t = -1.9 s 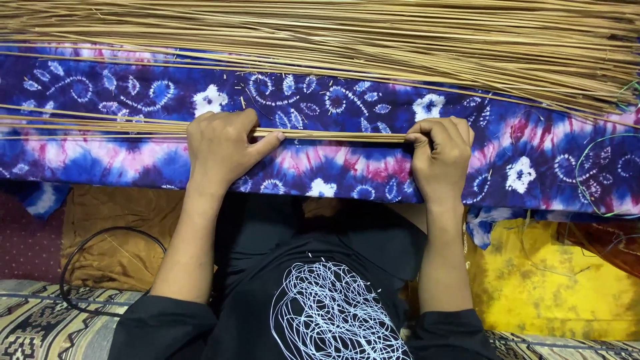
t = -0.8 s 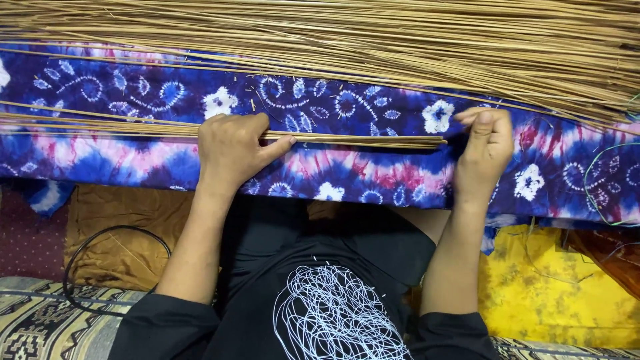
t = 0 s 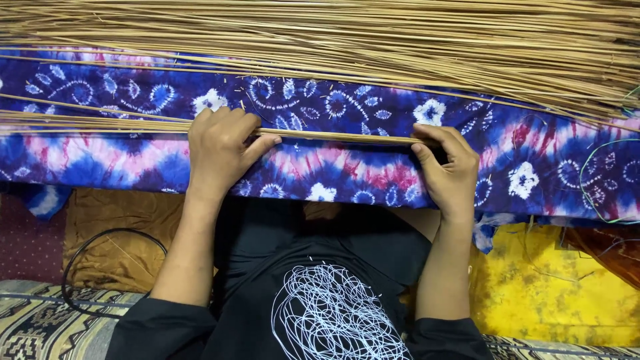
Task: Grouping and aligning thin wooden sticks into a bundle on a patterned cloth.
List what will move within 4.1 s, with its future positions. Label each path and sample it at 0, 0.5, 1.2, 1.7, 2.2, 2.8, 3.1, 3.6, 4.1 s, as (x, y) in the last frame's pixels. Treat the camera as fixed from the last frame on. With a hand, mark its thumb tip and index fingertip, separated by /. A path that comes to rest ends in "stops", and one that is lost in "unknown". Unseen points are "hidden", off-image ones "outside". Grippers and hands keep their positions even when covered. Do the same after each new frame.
small bundle of thin wooden sticks: (222, 129) (218, 129) (217, 130) (212, 139) (245, 142) (235, 140) (231, 146) (209, 153) (211, 154)
left hand: (281, 137)/(255, 130) (287, 136)/(254, 137) (286, 136)/(251, 141) (288, 148)/(259, 145) (293, 146)/(276, 138) (280, 141)/(269, 136) (260, 144)/(252, 141) (267, 155)/(266, 142) (271, 148)/(258, 145)
right hand: (408, 143)/(411, 127) (417, 135)/(412, 135) (434, 133)/(416, 128) (378, 150)/(393, 148) (376, 154)/(384, 150) (501, 130)/(488, 126) (526, 133)/(505, 118) (467, 141)/(444, 142) (400, 159)/(404, 153)

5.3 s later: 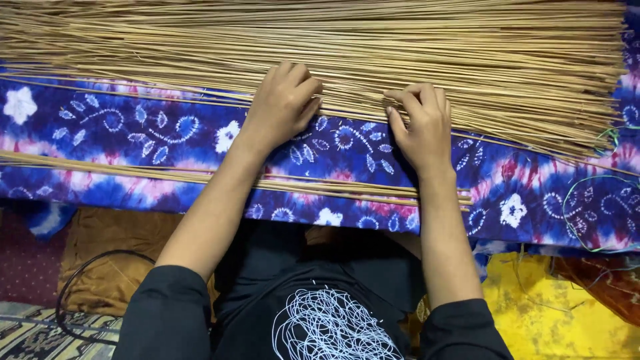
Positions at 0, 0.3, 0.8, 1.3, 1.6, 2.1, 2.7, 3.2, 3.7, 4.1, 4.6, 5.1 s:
single thin wooden stick: hidden hidden (316, 91) (320, 118) (307, 106) (313, 142) (323, 136) (278, 126) (256, 121) (254, 123) (254, 123) (254, 130)
left hand: (319, 98)/(314, 91) (307, 87)/(305, 82) (307, 75)/(281, 81) (332, 119)/(311, 124) (275, 102)/(248, 116) (309, 141)/(280, 152) (294, 129)/(289, 138) (312, 127)/(300, 130) (302, 123)/(292, 124) (298, 122)/(292, 124) (360, 127)/(354, 124) (355, 133)/(354, 136)
right hand: (390, 109)/(388, 93) (393, 109)/(394, 106) (447, 92)/(443, 94) (407, 125)/(413, 127) (431, 109)/(436, 116) (361, 139)/(365, 140) (375, 139)/(376, 143) (389, 134)/(388, 136) (395, 134)/(397, 131) (408, 128)/(415, 125) (400, 135)/(401, 135) (399, 136)/(396, 139)

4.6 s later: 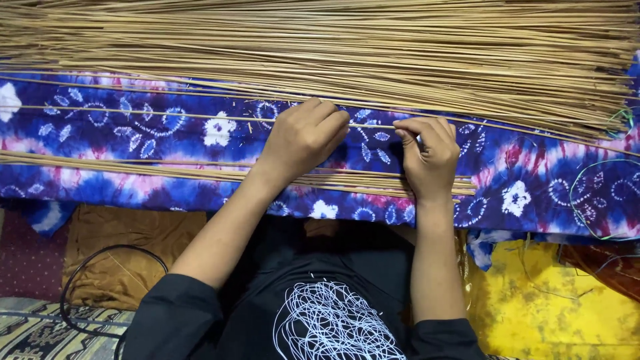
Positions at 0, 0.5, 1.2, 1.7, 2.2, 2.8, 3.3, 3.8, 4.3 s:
single thin wooden stick: (240, 119) (240, 126) (238, 125) (237, 124) (232, 139) stops
left hand: (351, 119)/(344, 117) (346, 126)/(346, 129) (322, 103)/(321, 121) (261, 76)/(272, 91) (253, 74)/(266, 89) (159, 59)/(174, 70) (196, 55)/(206, 66) (248, 66)/(254, 77) (310, 125)/(297, 111)
right hand: (394, 127)/(394, 126) (392, 128)/(389, 131) (389, 128)/(387, 132) (401, 129)/(398, 131) (387, 126)/(401, 135) (411, 128)/(410, 140) (418, 128)/(412, 140) (420, 127)/(416, 138) (405, 124)/(416, 144)

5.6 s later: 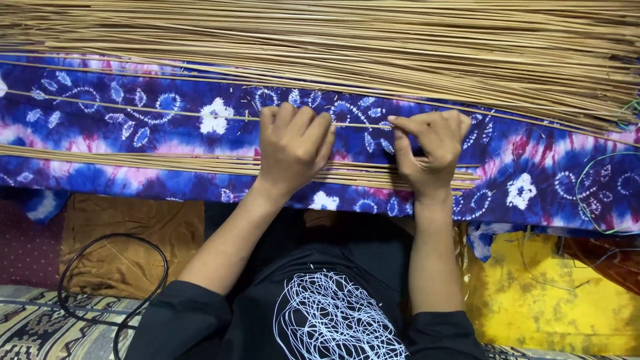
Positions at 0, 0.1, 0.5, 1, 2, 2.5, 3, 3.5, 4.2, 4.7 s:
single thin wooden stick: (240, 118) (238, 116) (239, 130) (250, 135) (285, 118) (299, 145) (255, 144) (267, 144) (313, 141) (308, 146)
left hand: (333, 123)/(329, 120) (337, 120)/(332, 119) (287, 120)/(284, 125) (319, 142)/(301, 139) (287, 108)/(256, 126) (299, 136)/(272, 151) (331, 146)/(313, 156) (297, 141)/(288, 143) (289, 138)/(283, 134) (293, 141)/(288, 143)
right hand: (391, 125)/(386, 122) (383, 122)/(381, 120) (421, 122)/(418, 123) (349, 143)/(346, 140) (408, 126)/(411, 126) (368, 146)/(372, 149) (346, 152)/(348, 153) (373, 147)/(374, 148) (374, 147)/(374, 145) (369, 150)/(366, 145)

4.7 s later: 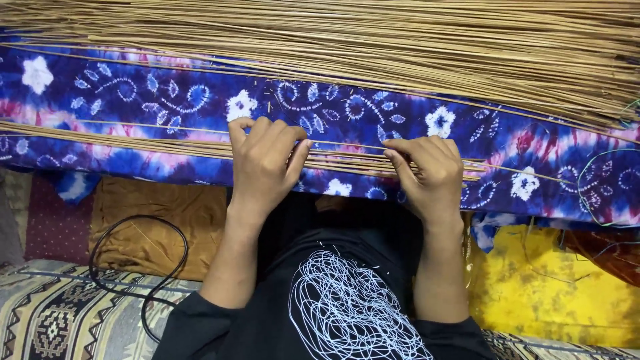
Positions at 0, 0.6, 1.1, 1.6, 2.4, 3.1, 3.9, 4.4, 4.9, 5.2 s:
small bundle of thin wooden sticks: (250, 153) (250, 153) (250, 153) (250, 153) (250, 153) (260, 157) (267, 153) (275, 148) (262, 141) (267, 144)
single thin wooden stick: (325, 142) (336, 150) (319, 137) (316, 141) (285, 126) (275, 150) hidden hidden hidden hidden
left hand: (311, 138)/(304, 140) (332, 144)/(327, 148) (279, 130)/(276, 134) (319, 145)/(310, 134) (293, 125)/(285, 124) (301, 171)/(289, 136) (307, 161)/(288, 140) (304, 130)/(294, 149) (320, 129)/(304, 149) (275, 131)/(257, 145)
right hand: (388, 148)/(385, 143) (346, 153)/(346, 153) (398, 137)/(401, 145) (376, 145)/(378, 147) (383, 129)/(385, 131) (406, 186)/(411, 158) (421, 159)/(417, 154) (560, 153)/(493, 96) (428, 178)/(415, 179) (458, 166)/(455, 159)

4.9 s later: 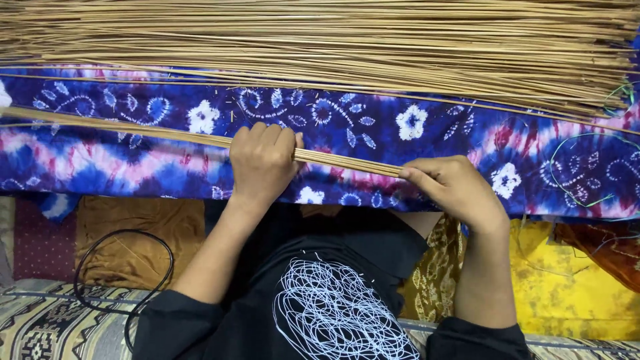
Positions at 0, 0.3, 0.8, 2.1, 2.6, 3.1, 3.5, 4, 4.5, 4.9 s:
small bundle of thin wooden sticks: (230, 142) (238, 145) (233, 146) (244, 148) (233, 153) stops
single thin wooden stick: hidden hidden hidden hidden hidden hidden hidden (287, 58) (267, 103) (279, 114)
left hand: (298, 129)/(284, 150) (256, 134)/(239, 149) (270, 135)/(257, 155) (268, 149)/(254, 145) (305, 93)/(292, 85) (298, 55)/(293, 54) (278, 45)/(278, 50) (288, 43)/(275, 57) (245, 98)/(242, 108) (269, 108)/(266, 115)
right hand: (409, 172)/(397, 174) (438, 159)/(436, 152) (488, 144)/(454, 114) (393, 158)/(389, 147) (400, 100)/(397, 90) (383, 71)/(386, 66) (392, 61)/(397, 55) (395, 52)/(396, 54) (398, 99)/(415, 69) (397, 114)/(385, 110)

